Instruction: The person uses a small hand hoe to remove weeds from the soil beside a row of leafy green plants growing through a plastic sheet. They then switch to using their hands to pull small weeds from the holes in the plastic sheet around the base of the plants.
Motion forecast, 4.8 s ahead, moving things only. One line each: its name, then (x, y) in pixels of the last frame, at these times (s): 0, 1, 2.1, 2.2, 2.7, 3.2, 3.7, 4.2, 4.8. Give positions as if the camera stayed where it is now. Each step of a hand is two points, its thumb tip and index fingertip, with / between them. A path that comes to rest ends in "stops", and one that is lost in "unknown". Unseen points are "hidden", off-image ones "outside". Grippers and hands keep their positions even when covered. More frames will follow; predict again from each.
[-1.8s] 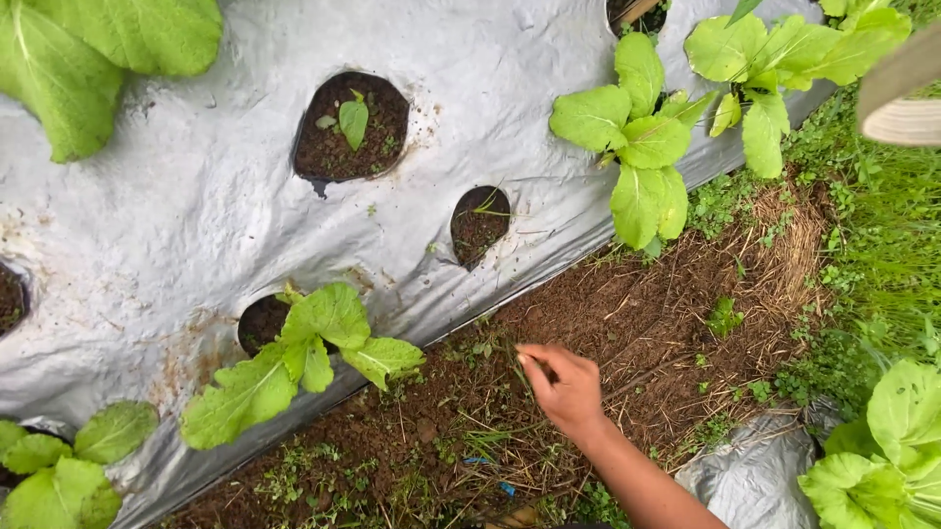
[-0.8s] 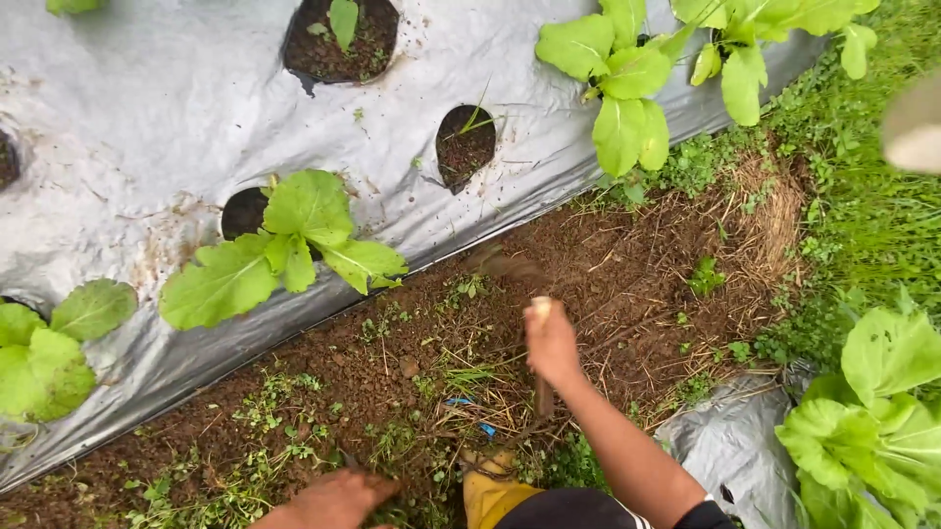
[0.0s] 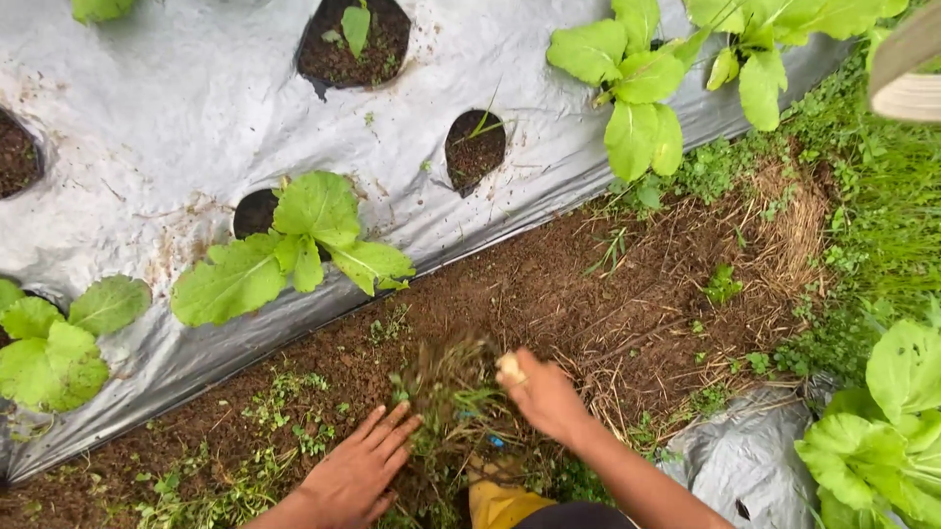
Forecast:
small hand hoe with pale wooden handle: (498, 360) (481, 397) (409, 390) (376, 370) (374, 410) (13, 521) (225, 421) (269, 416) (199, 458)
left hand: (404, 505)/(418, 446) (330, 446)/(306, 460) (191, 512)/outside (163, 523)/outside outside outside outside/(135, 526) outside/(188, 528) outside
right hand: (503, 379)/(507, 378) (456, 268)/(468, 269) (461, 406)/(454, 386) (416, 392)/(429, 377) (421, 427)/(432, 410) (113, 506)/(146, 461) (284, 421)/(305, 405) (328, 422)/(338, 399) (271, 448)/(285, 431)

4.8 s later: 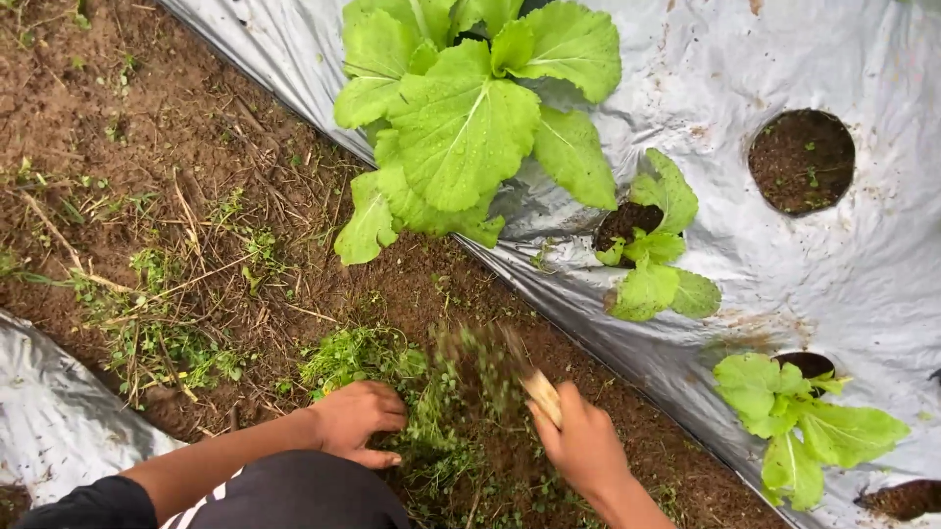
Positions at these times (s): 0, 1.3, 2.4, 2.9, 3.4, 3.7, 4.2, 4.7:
small hand hoe with pale wooden handle: (531, 378) (475, 334) (484, 330) (465, 321) (576, 448) (513, 345) (541, 366) (516, 352)
left hand: (399, 459)/(396, 433) (400, 352)/(411, 333) (397, 374)/(404, 355) (391, 411)/(387, 400) (385, 439)/(389, 414) (399, 434)/(395, 413) stops
right hand: (536, 415)/(552, 418) (504, 354)/(510, 347) (488, 368)/(495, 350) (473, 364)/(474, 350) (574, 479)/(596, 472) (515, 378)/(529, 377) (538, 391)/(549, 404) (513, 377)/(523, 384)

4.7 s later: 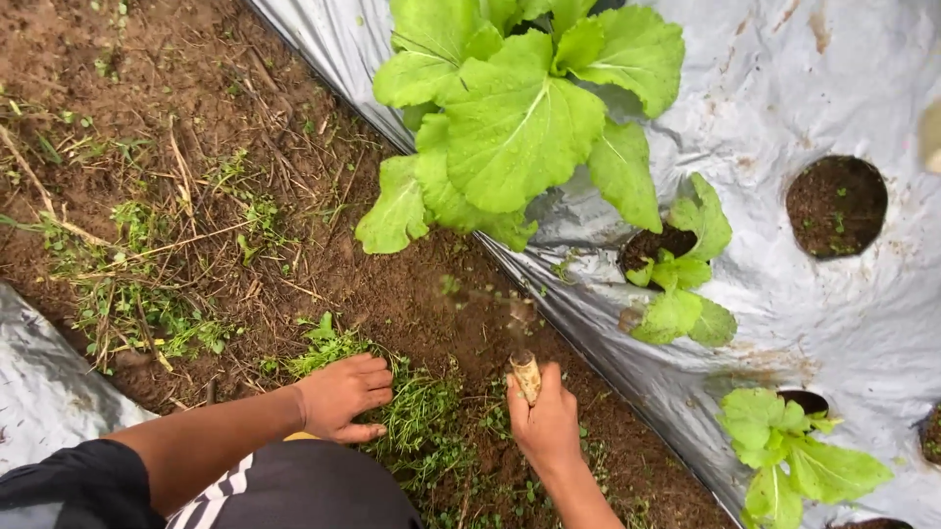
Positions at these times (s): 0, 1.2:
small hand hoe with pale wooden handle: (522, 359) (504, 365)
right hand: (512, 382)/(520, 390) (495, 395)/(495, 403)

